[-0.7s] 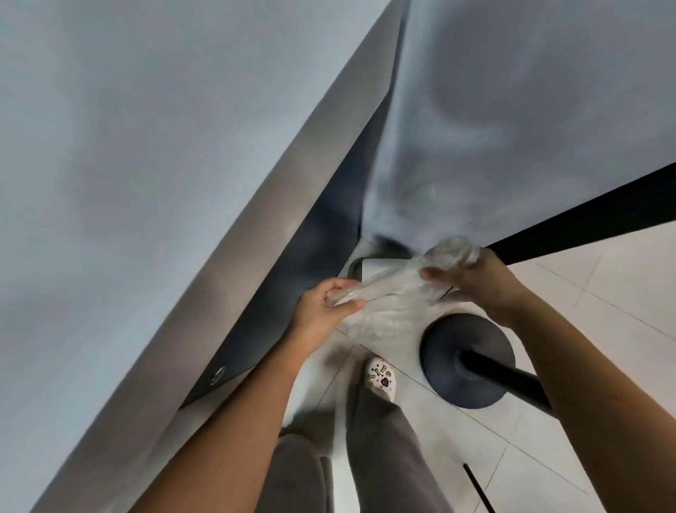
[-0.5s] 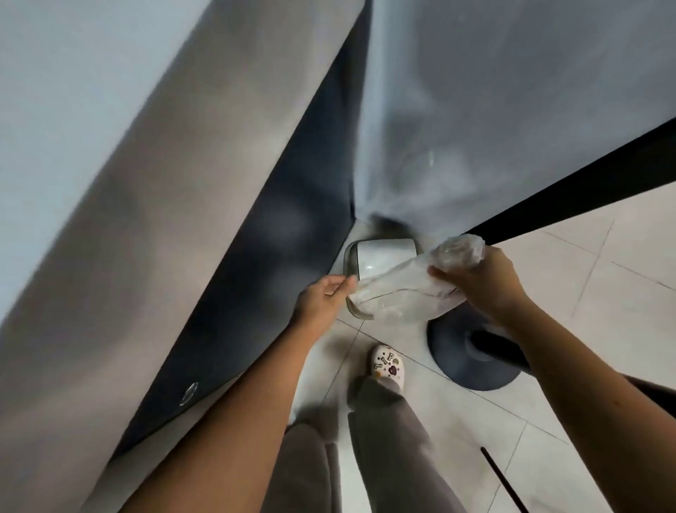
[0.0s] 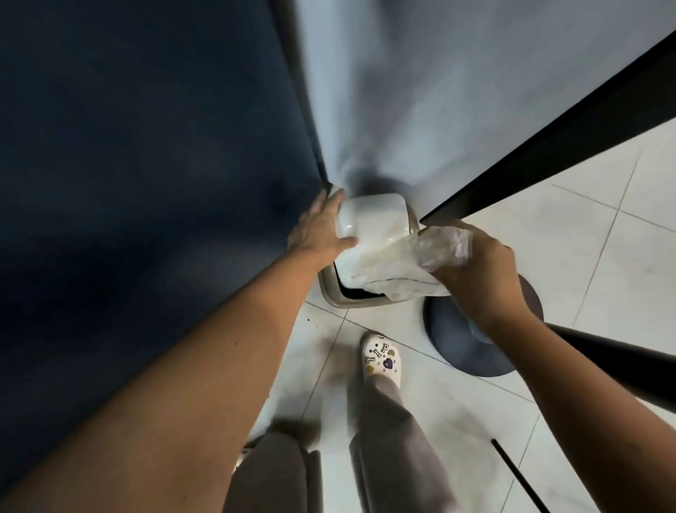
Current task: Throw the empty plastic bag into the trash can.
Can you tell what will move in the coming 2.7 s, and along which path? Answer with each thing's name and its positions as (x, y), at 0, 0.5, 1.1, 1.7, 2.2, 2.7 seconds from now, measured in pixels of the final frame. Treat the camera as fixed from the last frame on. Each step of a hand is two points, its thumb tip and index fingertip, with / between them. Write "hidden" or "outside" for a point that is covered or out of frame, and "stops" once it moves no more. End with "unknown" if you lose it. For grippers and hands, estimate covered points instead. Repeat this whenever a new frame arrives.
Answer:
translucent plastic bag: (412, 262) (394, 275) (365, 281) (355, 282) hidden hidden
white trash can swing lid: (372, 233) (369, 229) (362, 230) (361, 231) (362, 240) (364, 251)
left hand: (357, 241)/(340, 189) (356, 244)/(344, 193) (342, 245)/(337, 197) (341, 244)/(335, 196) (333, 226)/(332, 198) (336, 239)/(333, 207)
right hand: (432, 262)/(423, 239) (413, 285)/(402, 254) (356, 300)/(381, 260) (364, 287)/(366, 294) (390, 234)/(407, 205) (389, 241)/(408, 204)

